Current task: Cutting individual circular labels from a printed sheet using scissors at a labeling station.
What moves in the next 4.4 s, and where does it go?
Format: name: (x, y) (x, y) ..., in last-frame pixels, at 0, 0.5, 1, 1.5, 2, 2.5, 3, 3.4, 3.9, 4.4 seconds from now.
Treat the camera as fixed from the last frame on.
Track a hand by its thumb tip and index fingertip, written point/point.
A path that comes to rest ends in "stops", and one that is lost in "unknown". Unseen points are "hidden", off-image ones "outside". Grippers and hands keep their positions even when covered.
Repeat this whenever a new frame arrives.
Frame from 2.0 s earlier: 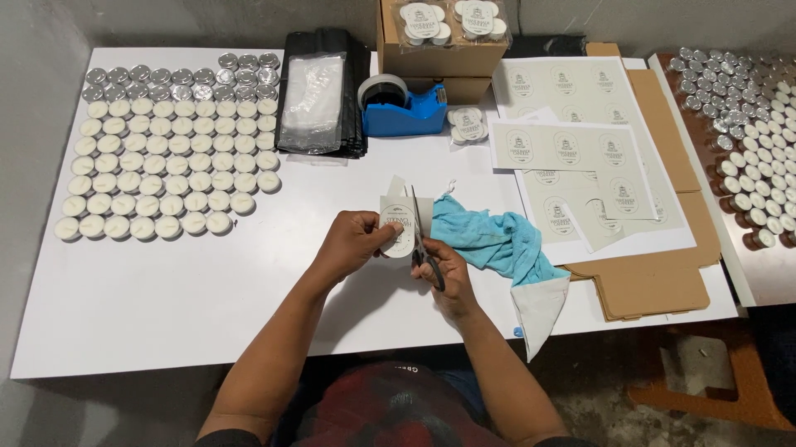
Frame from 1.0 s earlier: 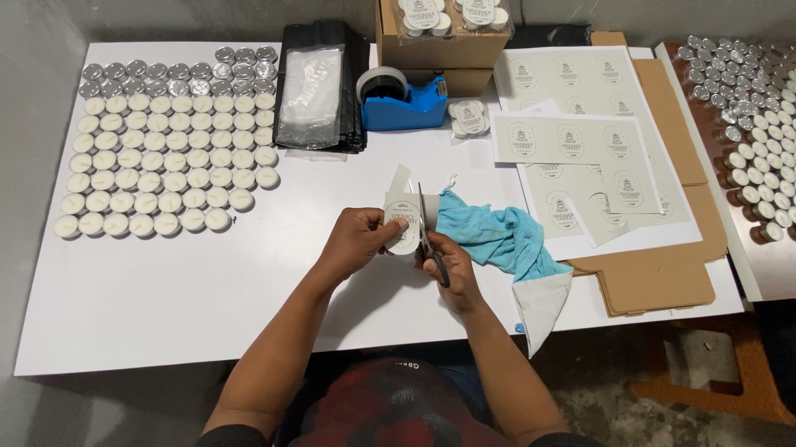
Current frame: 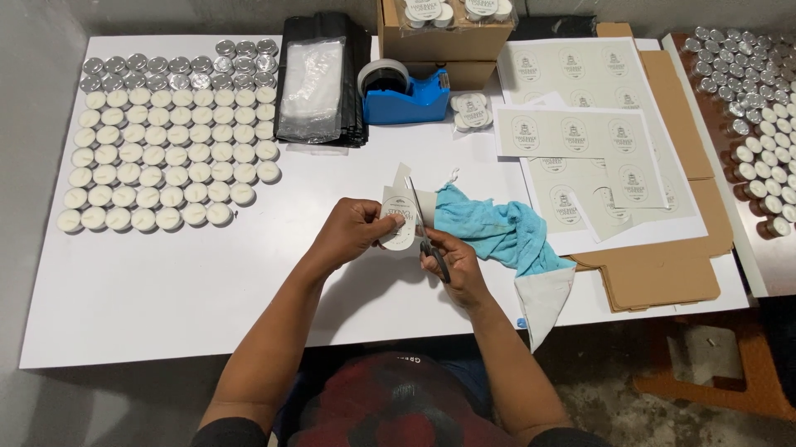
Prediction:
oval printed label: (398, 223) (395, 225) (391, 226) (388, 227) (383, 226) (380, 226) (374, 226) (380, 206) (393, 215) (392, 214)
paper border offcut: (425, 201) (423, 205) (422, 209) (420, 212) (418, 214) (416, 215) (410, 218) (414, 205) (414, 183) (418, 184)
left hand: (395, 221)/(391, 229) (394, 224)/(389, 233) (389, 225)/(382, 235) (387, 226)/(380, 235) (382, 224)/(375, 231) (380, 225)/(372, 234) (374, 226)/(367, 232) (390, 211)/(394, 218) (404, 223)/(403, 233) (403, 222)/(401, 229)
right hand: (423, 258)/(423, 230) (421, 261)/(419, 228) (422, 265)/(420, 233) (421, 267)/(420, 233) (420, 268)/(417, 233) (417, 270)/(415, 233) (415, 274)/(413, 238) (406, 268)/(412, 233) (413, 263)/(431, 237) (415, 261)/(439, 241)

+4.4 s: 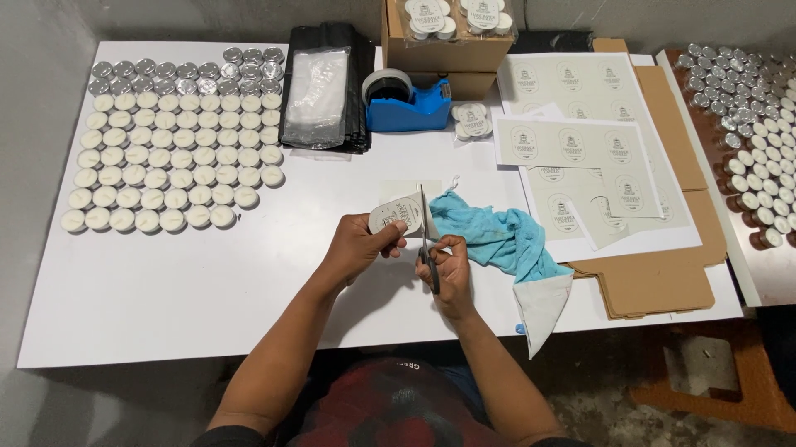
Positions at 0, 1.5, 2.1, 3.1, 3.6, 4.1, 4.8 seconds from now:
left hand: (405, 226)/(403, 233) (394, 227)/(393, 232) (386, 228)/(385, 231) (387, 207)/(390, 216) (390, 210)/(392, 222) (389, 208)/(390, 221) (385, 207)/(386, 214)

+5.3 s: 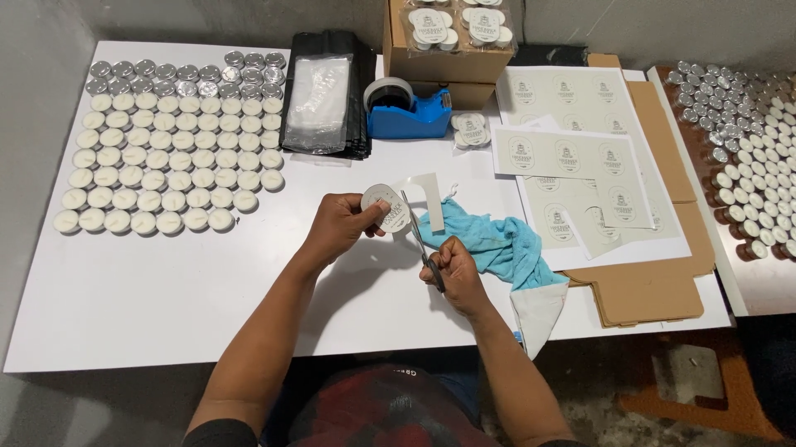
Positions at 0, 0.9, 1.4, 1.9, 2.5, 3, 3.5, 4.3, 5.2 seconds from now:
oval printed label: (384, 209) (361, 210) (318, 209) (315, 209) (316, 209) (316, 209) (317, 209) (330, 212) (344, 217)
black-handled scissors: (422, 247) (432, 235) (485, 199) (567, 226) (587, 229) stops
paper border offcut: (428, 190) (402, 215) (402, 215) (402, 215) (402, 215) (403, 208) (538, 155) (615, 228) (626, 231)
left hand: (383, 209)/(383, 213) (361, 208)/(361, 217) (313, 209)/(319, 215) (310, 208)/(316, 213) (311, 207)/(316, 211) (311, 208)/(316, 213) (311, 208)/(317, 212) (327, 214)/(327, 211) (345, 242)/(326, 192)
right hand: (419, 271)/(447, 259) (420, 264)/(439, 245) (482, 227)/(488, 222) (577, 252)/(582, 247) (537, 227)/(544, 222) (422, 225)/(431, 224) (560, 183)/(568, 184) (628, 216)/(637, 212) (365, 220)/(363, 224)

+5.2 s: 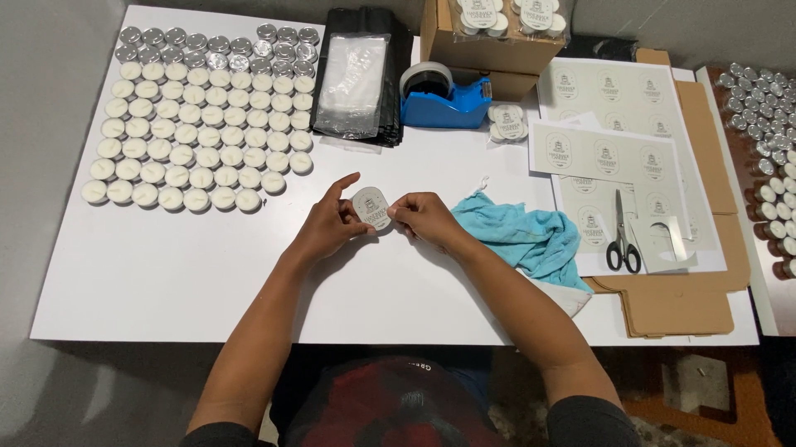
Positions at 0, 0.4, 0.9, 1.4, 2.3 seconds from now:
oval printed label: (372, 207) (444, 165) (507, 164) (504, 168) hidden
left hand: (372, 233)/(355, 180) (366, 229)/(361, 188) (364, 225)/(360, 190) (363, 222)/(359, 191) (330, 230)/(329, 210)
right hand: (392, 212)/(390, 216) (463, 174)/(460, 175) (526, 174)/(522, 174) (528, 175)/(528, 177) (474, 161)/(475, 150)

